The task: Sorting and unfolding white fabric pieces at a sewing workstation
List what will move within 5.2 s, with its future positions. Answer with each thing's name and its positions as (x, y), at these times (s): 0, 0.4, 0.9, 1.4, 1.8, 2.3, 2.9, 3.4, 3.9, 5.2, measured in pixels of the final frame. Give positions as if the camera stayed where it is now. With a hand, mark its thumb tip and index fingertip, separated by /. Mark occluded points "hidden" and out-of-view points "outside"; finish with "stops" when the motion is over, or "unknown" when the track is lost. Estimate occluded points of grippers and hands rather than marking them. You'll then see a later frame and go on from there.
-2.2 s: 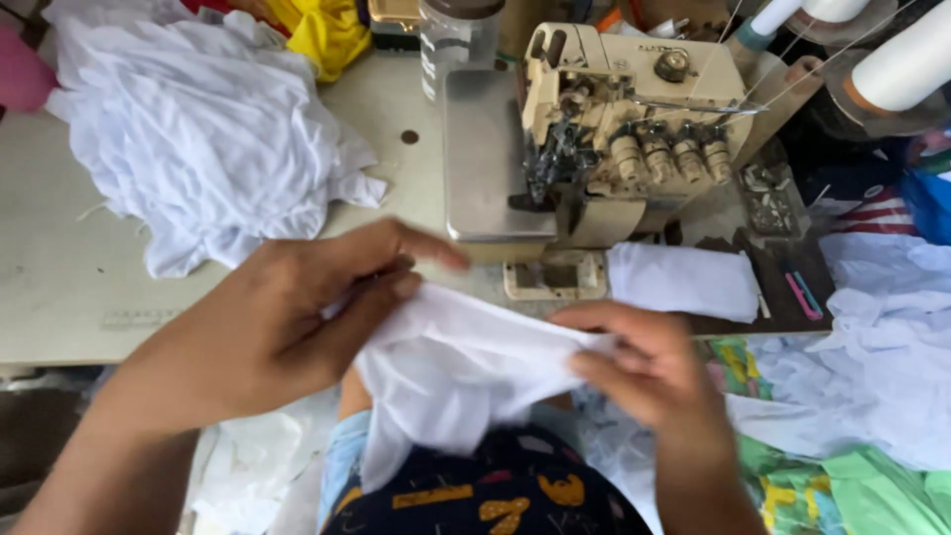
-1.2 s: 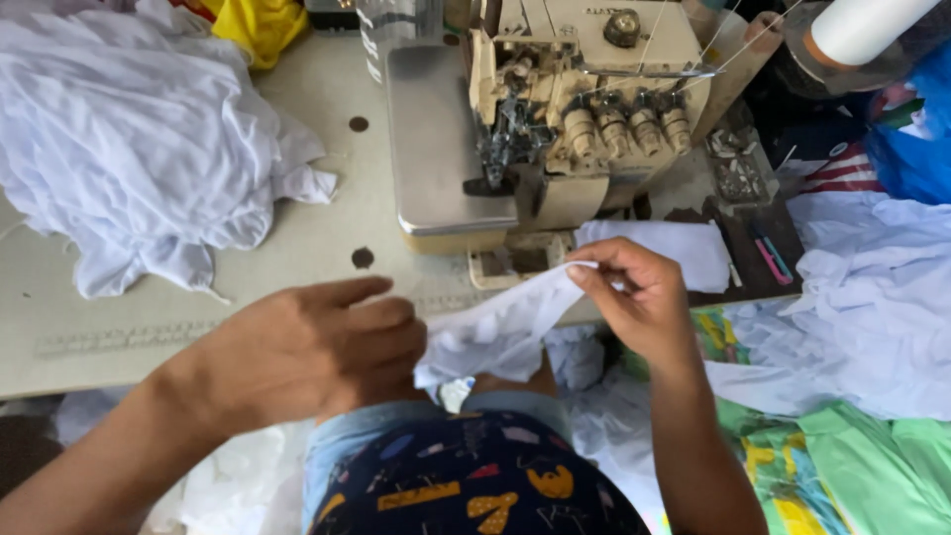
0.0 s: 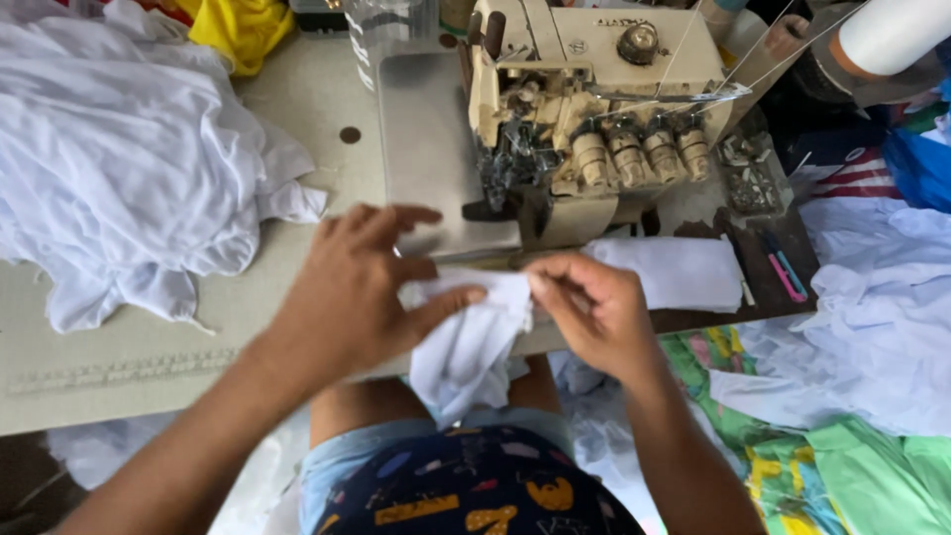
white fabric piece with cuffs: (468, 339) (459, 301) (462, 303) (467, 327) (469, 332) (488, 353) (470, 284) (466, 241) (467, 257) (448, 234)
left hand: (475, 304)/(449, 277) (459, 211)/(436, 217) (454, 279)/(426, 273) (465, 440)/(456, 446) (509, 491)/(517, 476) (514, 279)/(508, 234) (459, 198)/(457, 167) (487, 293)/(436, 239) (526, 409)/(550, 386) (430, 263)/(392, 265)
right hand: (532, 286)/(521, 281) (511, 217)/(523, 210) (530, 250)/(539, 255) (517, 373)/(525, 365) (523, 398)/(518, 391) (513, 394)/(511, 394) (518, 297)/(520, 295) (527, 238)/(528, 251) (571, 370)/(572, 334) (563, 385)/(557, 364)

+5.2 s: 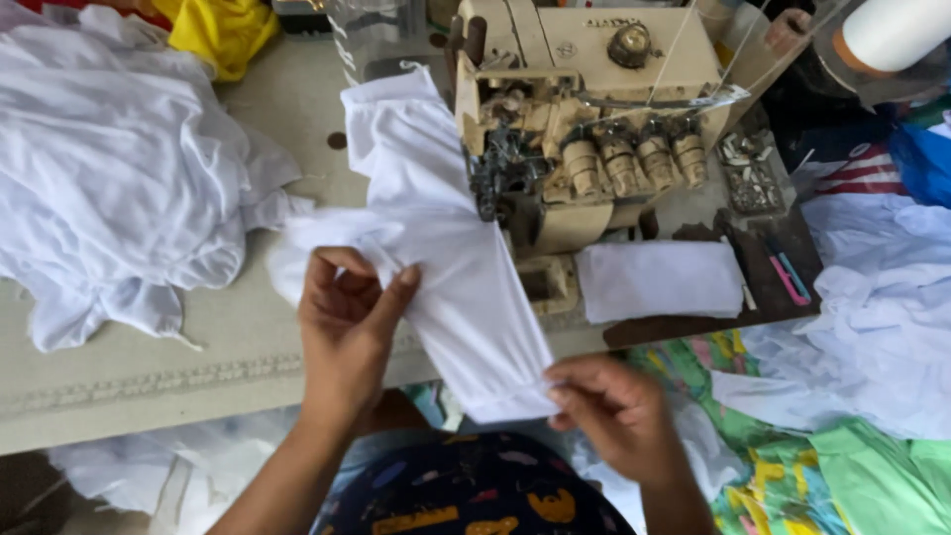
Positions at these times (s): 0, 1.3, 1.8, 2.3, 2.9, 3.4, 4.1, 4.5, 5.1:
white fabric piece with cuffs: (431, 245) (366, 188) (481, 350) (730, 435) hidden hidden hidden hidden hidden
white fabric piece with cuffs: hidden hidden hidden (143, 172) (241, 395) (274, 306) (286, 329) (481, 493) (494, 392)
left hand: (413, 275)/(372, 279) (364, 294)/(352, 256) (420, 336)/(430, 308) (198, 181)/(187, 187) (64, 301)/(62, 307) (119, 95)/(100, 83) (358, 434)/(373, 406) (394, 509)/(413, 492) (399, 440)/(408, 412)
right hand: (556, 396)/(550, 375) (476, 334)/(480, 252) (549, 267)/(551, 249) (780, 458)/(791, 402) (404, 457)/(388, 326) (424, 353)/(427, 317) (440, 399)/(442, 386) (606, 397)/(586, 382) (598, 321)/(585, 309)

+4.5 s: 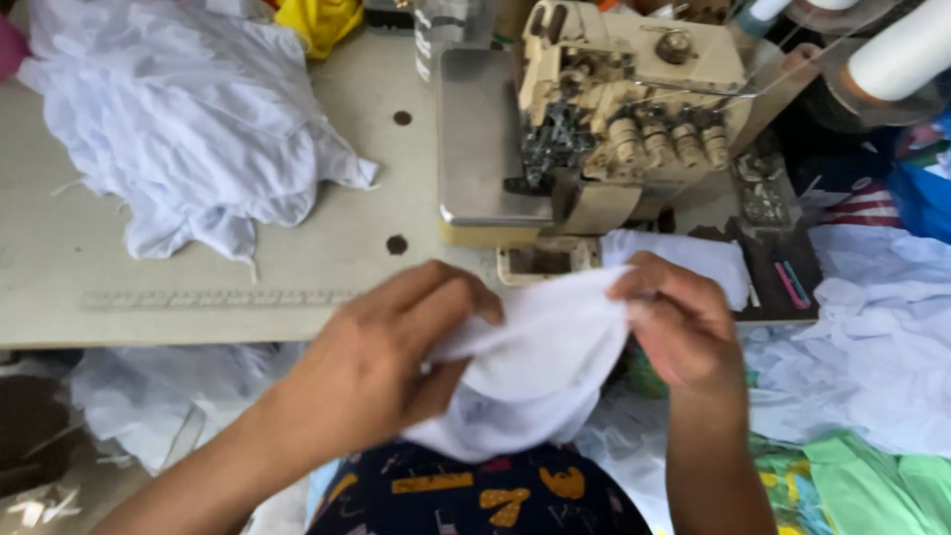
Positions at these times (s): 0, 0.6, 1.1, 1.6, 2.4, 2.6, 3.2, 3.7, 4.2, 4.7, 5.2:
white fabric piece with cuffs: (528, 364) (534, 310) (540, 305) (515, 298) (494, 267) (494, 262) (498, 282) (499, 279) (518, 305) (504, 243) (498, 207)
left hand: (465, 351)/(489, 326) (457, 328)/(468, 305) (541, 326)/(537, 338) (544, 266)/(529, 261) (502, 165)/(476, 170) (495, 189)/(473, 179) (485, 396)/(486, 380) (541, 429)/(544, 406) (565, 257)/(550, 198) (502, 167)/(499, 139) (493, 246)/(464, 280)
right hand: (631, 313)/(616, 299) (624, 268)/(613, 260) (548, 275)/(550, 271) (550, 293)/(547, 271) (549, 180)/(560, 189) (558, 200)/(568, 201) (535, 338)/(550, 334) (538, 359)/(538, 353) (537, 354)/(536, 352) (551, 269)/(549, 267) (563, 228)/(563, 242)

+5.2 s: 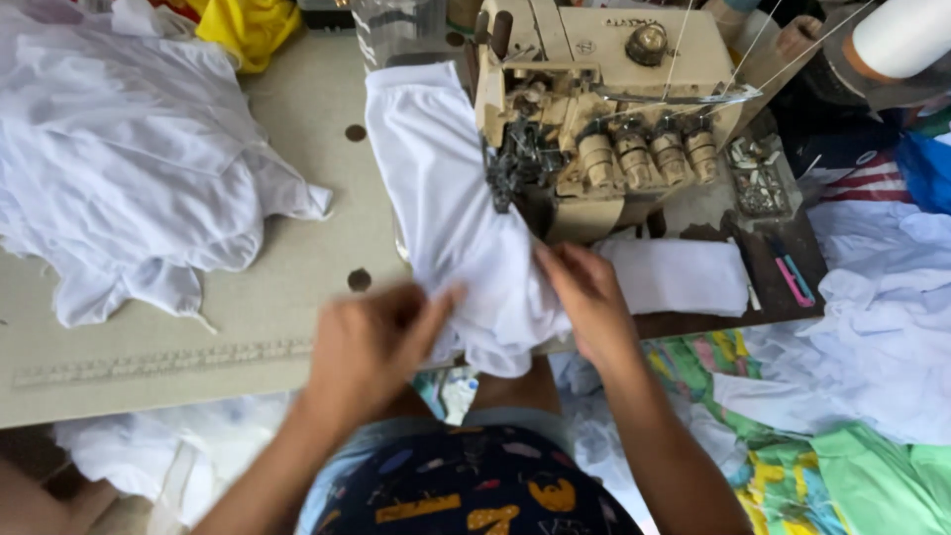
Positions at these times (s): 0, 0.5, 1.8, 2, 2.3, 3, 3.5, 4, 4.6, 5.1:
white fabric piece with cuffs: (461, 238) (460, 249) (446, 229) (451, 229) (452, 217) (398, 132) (423, 329) (521, 379) hidden hidden
white fabric piece with cuffs: hidden hidden hidden hidden hidden hidden hidden hidden (140, 200) (237, 252)
left hand: (453, 291)/(427, 328) (461, 368)/(448, 368) (417, 256)/(331, 211) (395, 235)/(409, 227) (418, 206)/(417, 174) (335, 132)/(315, 95) (448, 411)/(485, 378) (257, 238)/(256, 211) (98, 142)/(86, 144) unknown
right hand: (538, 251)/(539, 265) (560, 355)/(552, 337) (591, 368)/(607, 348) (556, 396)/(560, 391) (535, 379)/(536, 377) (526, 258)/(520, 241) (501, 324)/(486, 302) (632, 345)/(636, 295) (663, 414)/(667, 350) (405, 435)/(396, 384)

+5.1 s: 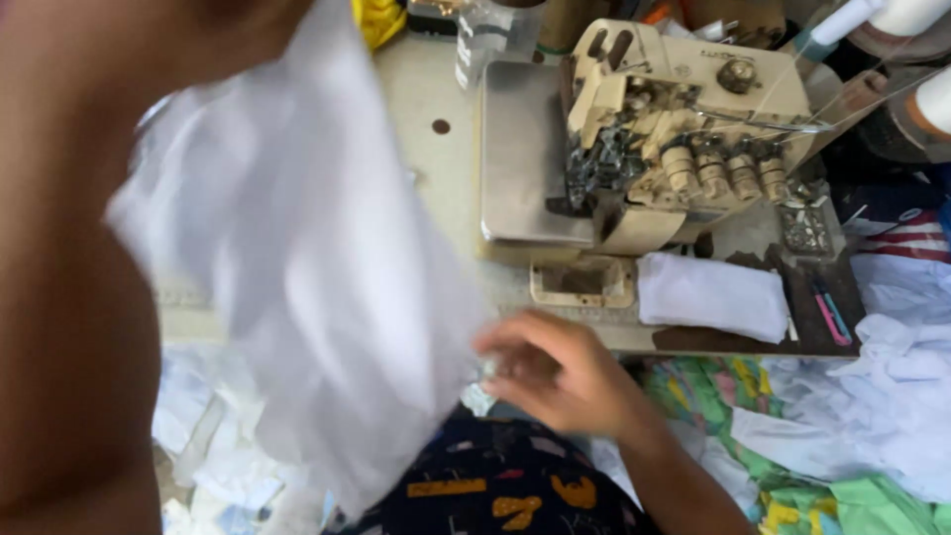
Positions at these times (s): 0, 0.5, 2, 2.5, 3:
white fabric piece with cuffs: (359, 214) (392, 255) (566, 394) (554, 369) (578, 333)

